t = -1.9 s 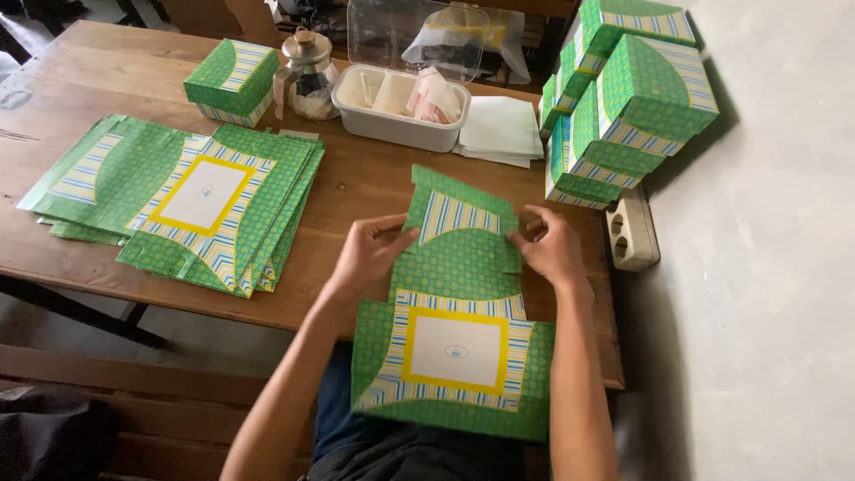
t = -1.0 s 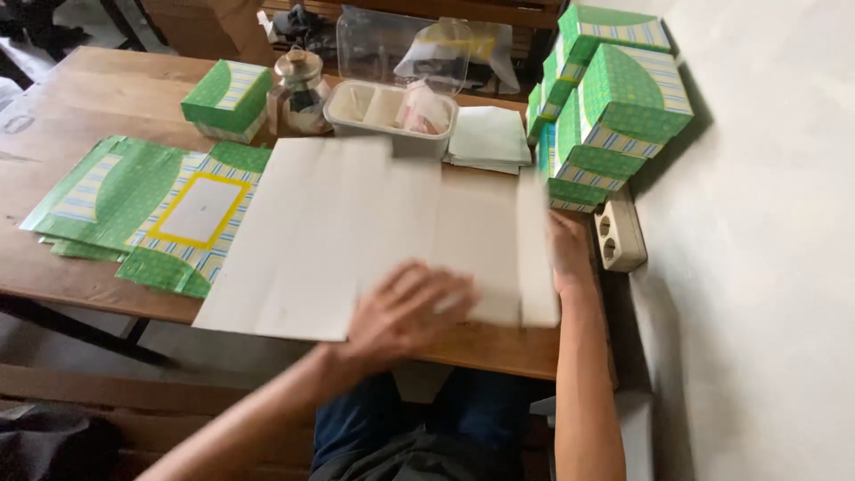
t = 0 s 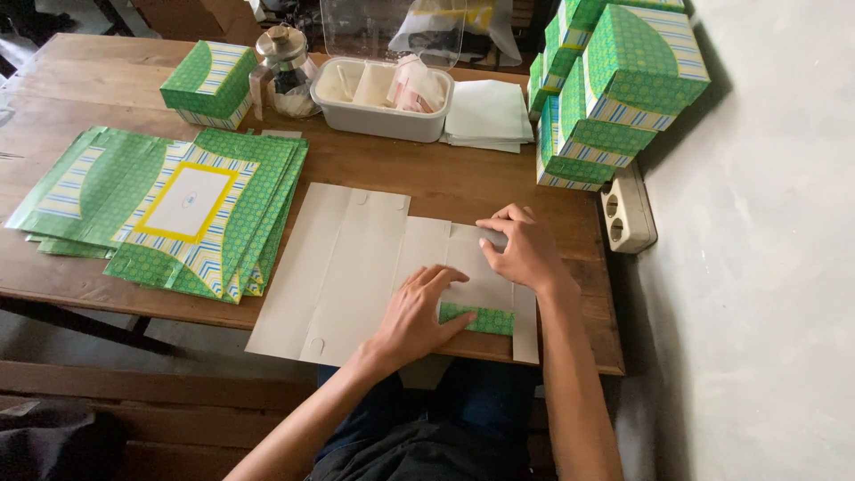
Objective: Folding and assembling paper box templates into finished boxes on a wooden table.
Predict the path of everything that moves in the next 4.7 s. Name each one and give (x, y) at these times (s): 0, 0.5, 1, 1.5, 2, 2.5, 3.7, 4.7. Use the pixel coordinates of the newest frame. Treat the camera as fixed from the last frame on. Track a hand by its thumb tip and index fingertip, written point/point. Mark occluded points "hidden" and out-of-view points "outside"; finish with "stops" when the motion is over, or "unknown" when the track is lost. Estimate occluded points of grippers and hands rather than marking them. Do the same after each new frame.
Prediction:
green patterned paper box template: (401, 278) (402, 277) (401, 275) (422, 280) (419, 280) (417, 281) (417, 281) (424, 290)
left hand: (472, 319)/(466, 280) (473, 320)/(464, 269) (456, 349)/(465, 292) (460, 345)/(470, 311) (460, 348)/(467, 309) (458, 350)/(468, 308) (457, 354)/(467, 310) (453, 315)/(454, 287)
right hand: (486, 244)/(480, 230) (480, 232)/(481, 229) (503, 272)/(504, 258) (497, 315)/(525, 290) (494, 320)/(531, 301) (502, 315)/(518, 307) (516, 315)/(520, 299) (483, 369)/(498, 379)

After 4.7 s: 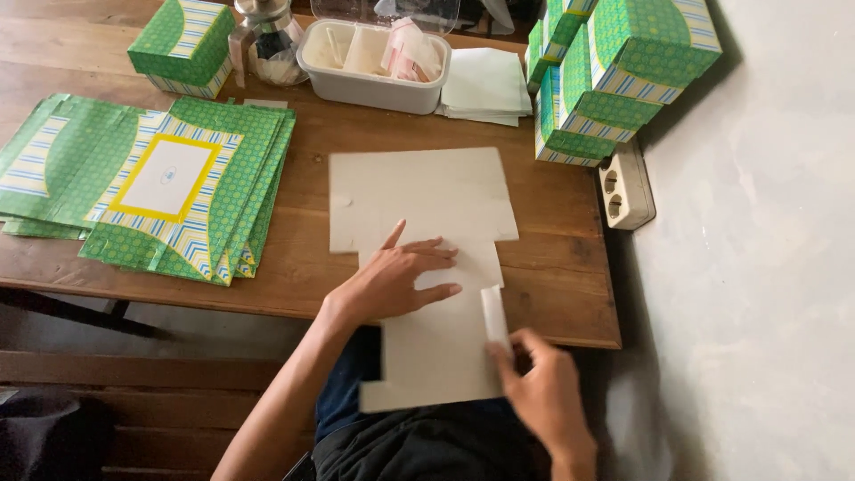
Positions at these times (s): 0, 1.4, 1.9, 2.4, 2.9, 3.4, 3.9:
left hand: (459, 292)/(458, 265) (473, 318)/(455, 263) (470, 322)/(470, 273) (466, 324)/(466, 258) (471, 316)/(459, 259) (470, 315)/(455, 258) (469, 326)/(457, 263)
right hand: (489, 345)/(503, 354) (485, 293)/(491, 264) (467, 297)/(468, 268) (459, 301)/(457, 275) (468, 318)/(461, 293) (469, 309)/(470, 274) (455, 271)/(471, 244)

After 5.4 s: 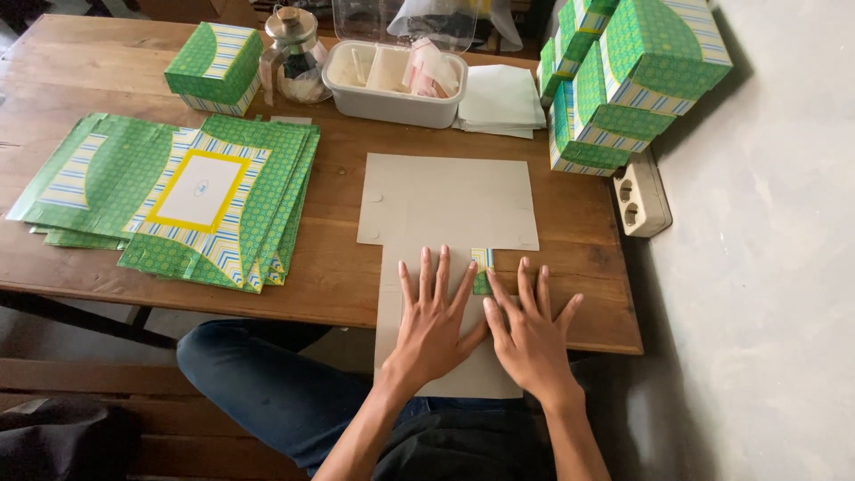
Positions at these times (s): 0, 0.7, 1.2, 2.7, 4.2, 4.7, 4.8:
left hand: (489, 322)/(475, 265) (491, 325)/(475, 267) (490, 321)/(474, 263) (490, 326)/(479, 269) (422, 305)/(379, 250) (423, 305)/(390, 255) (425, 306)/(390, 253)
right hand: (485, 302)/(486, 270) (482, 273)/(484, 245) (487, 326)/(487, 286) (486, 320)/(489, 281) (480, 309)/(485, 291) (427, 309)/(432, 266) (428, 306)/(430, 267)

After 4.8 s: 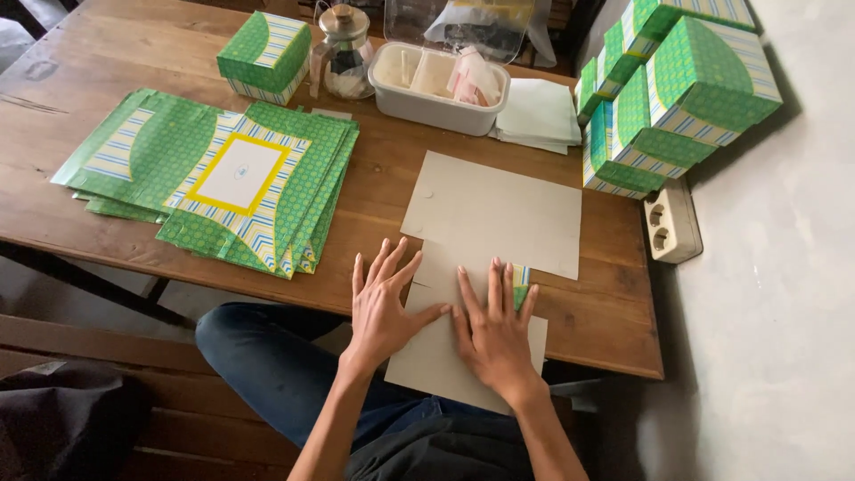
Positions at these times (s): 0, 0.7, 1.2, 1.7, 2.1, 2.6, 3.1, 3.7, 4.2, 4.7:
left hand: (451, 308)/(420, 252) (450, 307)/(444, 250) (451, 308)/(456, 258) (453, 309)/(461, 271) (450, 308)/(451, 282) (455, 306)/(448, 259) (475, 258)/(450, 225) (458, 323)/(445, 274) (452, 305)/(446, 278) (463, 274)/(449, 242)
right hand: (454, 308)/(459, 270) (457, 303)/(456, 265) (456, 303)/(466, 259) (469, 300)/(461, 256) stops

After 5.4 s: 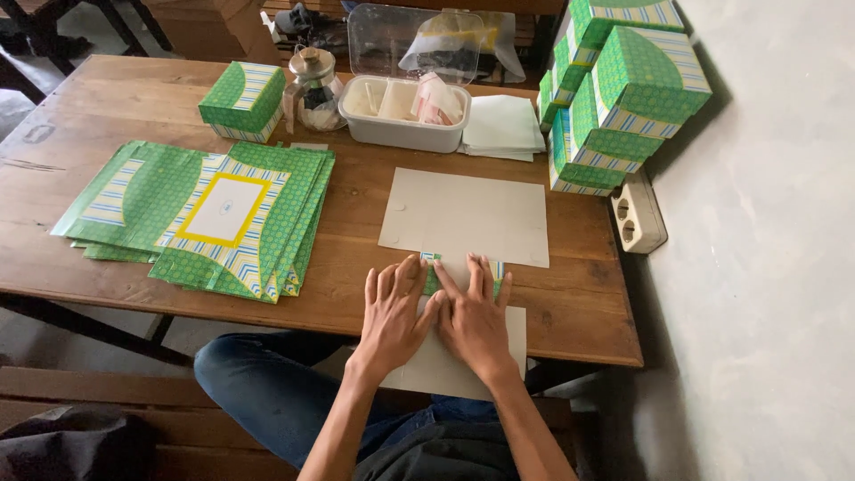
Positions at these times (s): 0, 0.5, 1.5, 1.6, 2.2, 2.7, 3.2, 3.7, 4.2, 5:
green patterned paper box template: (460, 274) (460, 273) (460, 273) (459, 273) (458, 274) (456, 274) (458, 275) (459, 257) (435, 275) (445, 272)
left hand: (444, 298)/(427, 267) (435, 327)/(423, 287) (443, 287)/(429, 255) (443, 301)/(429, 267) (438, 309)/(424, 277) (425, 273)/(415, 248) (363, 263)/(393, 261) (411, 279)/(410, 303) (386, 281)/(389, 250) (419, 274)/(388, 240)
right hand: (444, 298)/(436, 265) (449, 301)/(436, 263) (447, 300)/(435, 266) (447, 302)/(436, 265) (446, 304)/(435, 266) (444, 289)/(443, 278) (422, 277)/(429, 284) (497, 253)/(488, 263) (491, 277)/(483, 283) (512, 270)/(508, 269)

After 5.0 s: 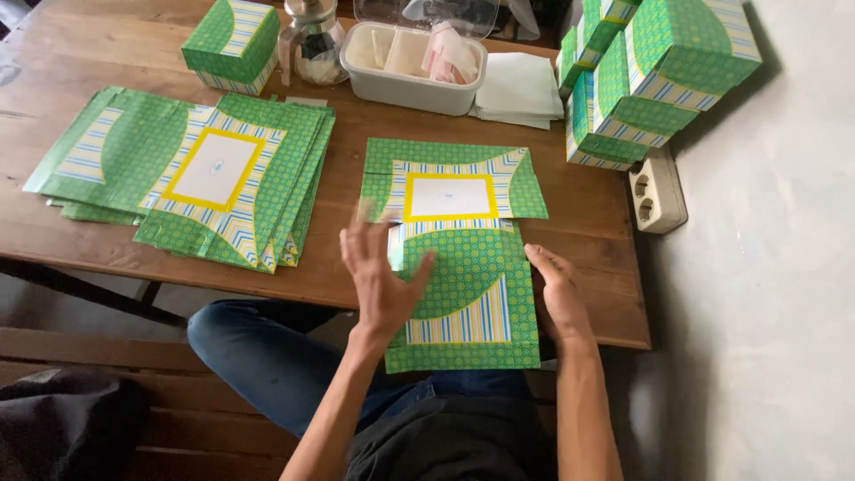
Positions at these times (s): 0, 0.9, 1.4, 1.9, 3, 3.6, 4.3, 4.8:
left hand: (429, 250)/(397, 213) (484, 290)/(486, 243) (483, 290)/(483, 248) (487, 302)/(498, 265) (487, 297)/(495, 257) stops
right hand: (526, 249)/(521, 247) (487, 269)/(481, 244) (492, 299)/(490, 267) (502, 305)/(497, 278) (489, 265)/(493, 236) (494, 313)/(497, 275) (491, 309)/(495, 277) (492, 255)/(492, 225)

